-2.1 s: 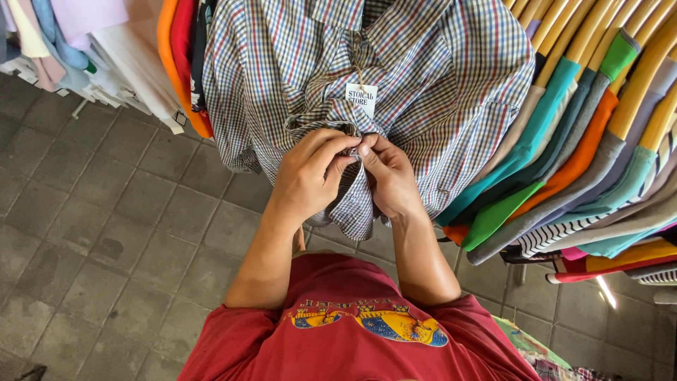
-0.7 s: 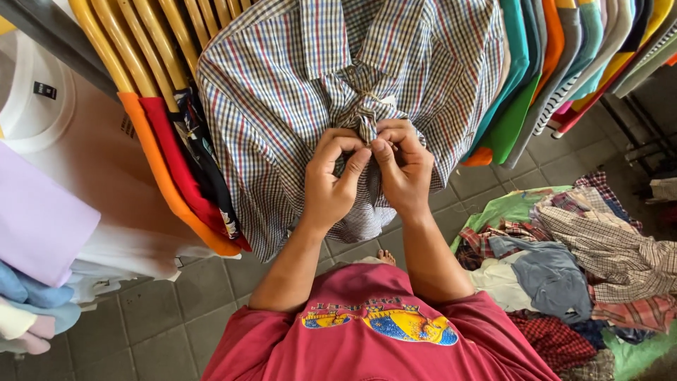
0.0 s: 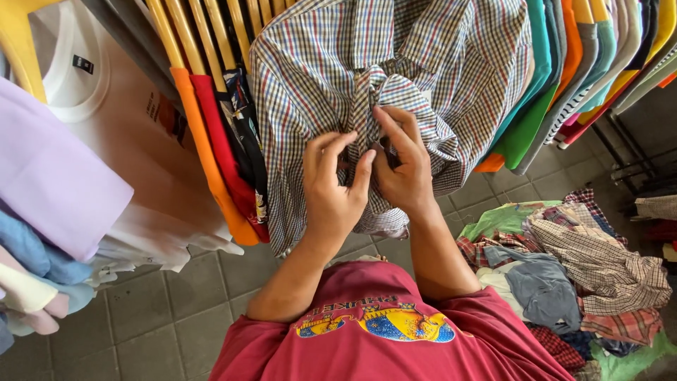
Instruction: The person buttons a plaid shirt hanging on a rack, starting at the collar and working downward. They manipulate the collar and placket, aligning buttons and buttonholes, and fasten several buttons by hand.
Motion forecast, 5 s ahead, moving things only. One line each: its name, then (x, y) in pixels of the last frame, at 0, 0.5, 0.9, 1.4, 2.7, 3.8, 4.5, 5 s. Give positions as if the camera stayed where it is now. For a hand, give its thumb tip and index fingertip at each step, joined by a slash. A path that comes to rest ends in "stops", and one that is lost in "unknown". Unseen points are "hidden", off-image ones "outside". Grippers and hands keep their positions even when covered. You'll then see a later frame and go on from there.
plaid button-up shirt: (381, 95) (384, 98) (381, 104) (388, 100) (468, 113) (492, 123) (483, 119) (442, 111)
left hand: (371, 151)/(354, 131) (323, 134)/(329, 135) (342, 139)/(346, 131) (343, 150)/(351, 142) (484, 185)/(489, 167) (520, 186)/(534, 170) (525, 192)/(529, 173) (481, 173)/(481, 159)
right hand: (378, 143)/(377, 107) (374, 140)/(398, 103) (374, 147)/(389, 137) (361, 156)/(369, 155) (483, 169)/(487, 173) (501, 179)/(506, 178) (489, 176)/(493, 170) (458, 162)/(459, 162)

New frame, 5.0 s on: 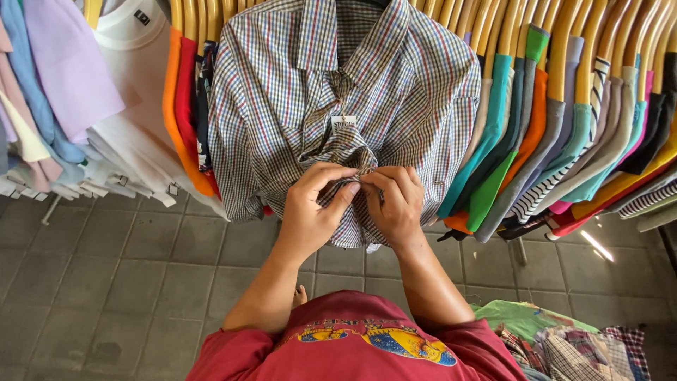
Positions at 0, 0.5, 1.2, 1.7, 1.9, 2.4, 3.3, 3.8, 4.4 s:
plaid button-up shirt: (344, 119) (325, 111) (313, 103) (309, 101) (308, 102) (303, 102) (349, 106) (364, 112) (362, 108)
left hand: (356, 183)/(358, 169) (316, 153)/(316, 153) (303, 147)/(306, 149) (295, 148)/(297, 153) (285, 145)/(287, 151) (263, 151)/(276, 141) (243, 169)/(237, 179) (258, 219)/(235, 217) (275, 259)/(277, 259)
right hand: (362, 177)/(363, 176) (328, 153)/(331, 159) (303, 154)/(311, 156) (310, 157)/(313, 155) (316, 160)/(311, 161) (302, 140)/(298, 138) (258, 181)/(251, 174) (275, 239)/(261, 236) (282, 228)/(282, 203)

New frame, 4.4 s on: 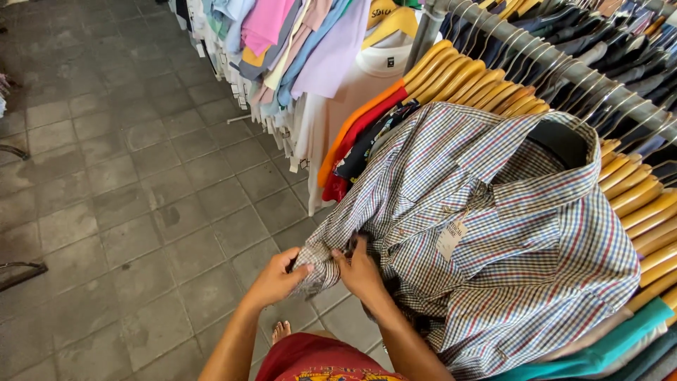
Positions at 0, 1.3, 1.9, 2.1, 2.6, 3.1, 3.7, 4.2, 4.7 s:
plaid button-up shirt: (478, 231) (457, 216) (447, 195) (446, 192) (461, 216) (481, 218) (498, 217) (496, 214) (478, 196)
left hand: (311, 265)/(311, 267) (370, 212)/(373, 191) (359, 237)/(398, 216) (384, 211)/(381, 199) (466, 209)/(455, 219) (473, 187)/(479, 190) (520, 233)/(522, 227) (497, 223)/(504, 223) (473, 139)/(483, 145)
right hand: (336, 251)/(353, 237) (383, 246)/(390, 242) (413, 226)/(412, 229) (404, 227)/(403, 230) (489, 260)/(484, 254) (556, 251)/(536, 238) (516, 248)/(512, 247) (523, 239)/(522, 238) (504, 219)/(551, 215)

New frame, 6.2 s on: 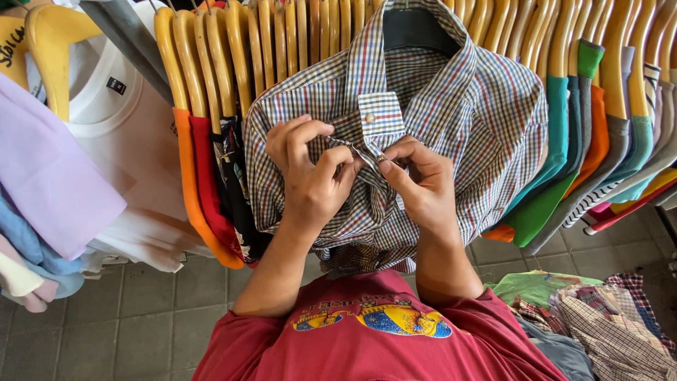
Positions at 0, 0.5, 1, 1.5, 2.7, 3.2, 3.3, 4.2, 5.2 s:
left hand: (360, 144)/(349, 158) (369, 181)/(364, 170) (346, 159)/(349, 159) (350, 166)/(352, 168) (353, 168)/(352, 170) (349, 166)/(343, 169) (349, 165)/(344, 169) (355, 169)/(351, 165) (362, 185)/(357, 173)
right hand: (379, 162)/(382, 161) (368, 160)/(375, 155) (356, 162)/(362, 155) (370, 154)/(367, 158) (367, 152)/(367, 156) (358, 160)/(361, 158) (362, 158)/(365, 157) (369, 168)/(372, 168) (364, 172)/(362, 174)

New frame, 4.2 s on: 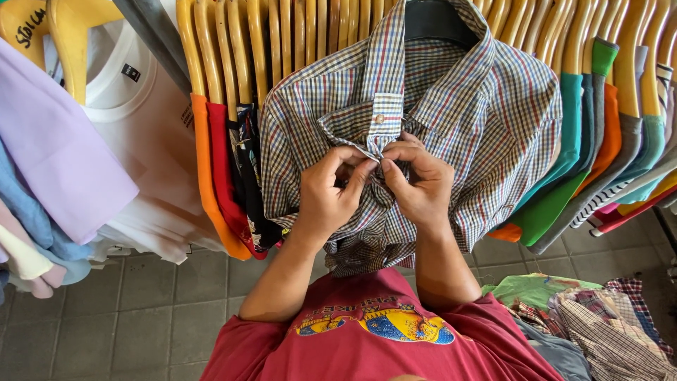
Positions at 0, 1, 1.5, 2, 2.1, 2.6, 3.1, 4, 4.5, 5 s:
left hand: (370, 160)/(366, 155) (376, 176)/(373, 163) (369, 168)/(367, 156) (372, 167)/(369, 164) (375, 169)/(375, 169) (373, 169)/(372, 171) (375, 166)/(371, 160) (357, 170)/(357, 162) (355, 169)/(359, 164) (356, 172)/(358, 169)
right hand: (382, 160)/(385, 160) (379, 163)/(377, 166) (382, 157)/(376, 160) (387, 156)/(378, 160) (387, 155)/(380, 159) (384, 155)/(376, 165) (379, 156)/(373, 159) (370, 165)/(367, 166) stops

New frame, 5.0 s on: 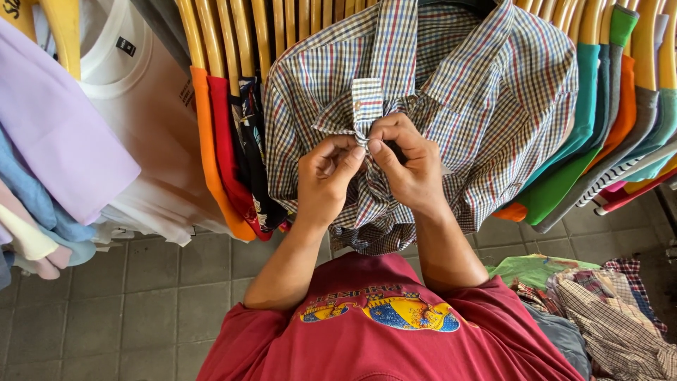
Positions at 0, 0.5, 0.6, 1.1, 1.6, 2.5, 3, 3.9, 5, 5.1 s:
left hand: (361, 149)/(363, 146) (362, 154)/(366, 149) (360, 154)/(364, 151) (355, 154)/(362, 155) (355, 146)/(357, 148) (371, 152)/(373, 130) (364, 148)/(369, 123) (346, 142)/(353, 143) (347, 153)/(349, 154) (357, 154)/(356, 154)
right hand: (371, 140)/(369, 144) (368, 137)/(366, 141) (366, 137)/(364, 142) (366, 138)/(363, 142) (377, 132)/(371, 141) (381, 128)/(371, 140) (371, 129)/(368, 141) (365, 141)/(362, 143) (369, 141)/(366, 142) (374, 141)/(369, 145)

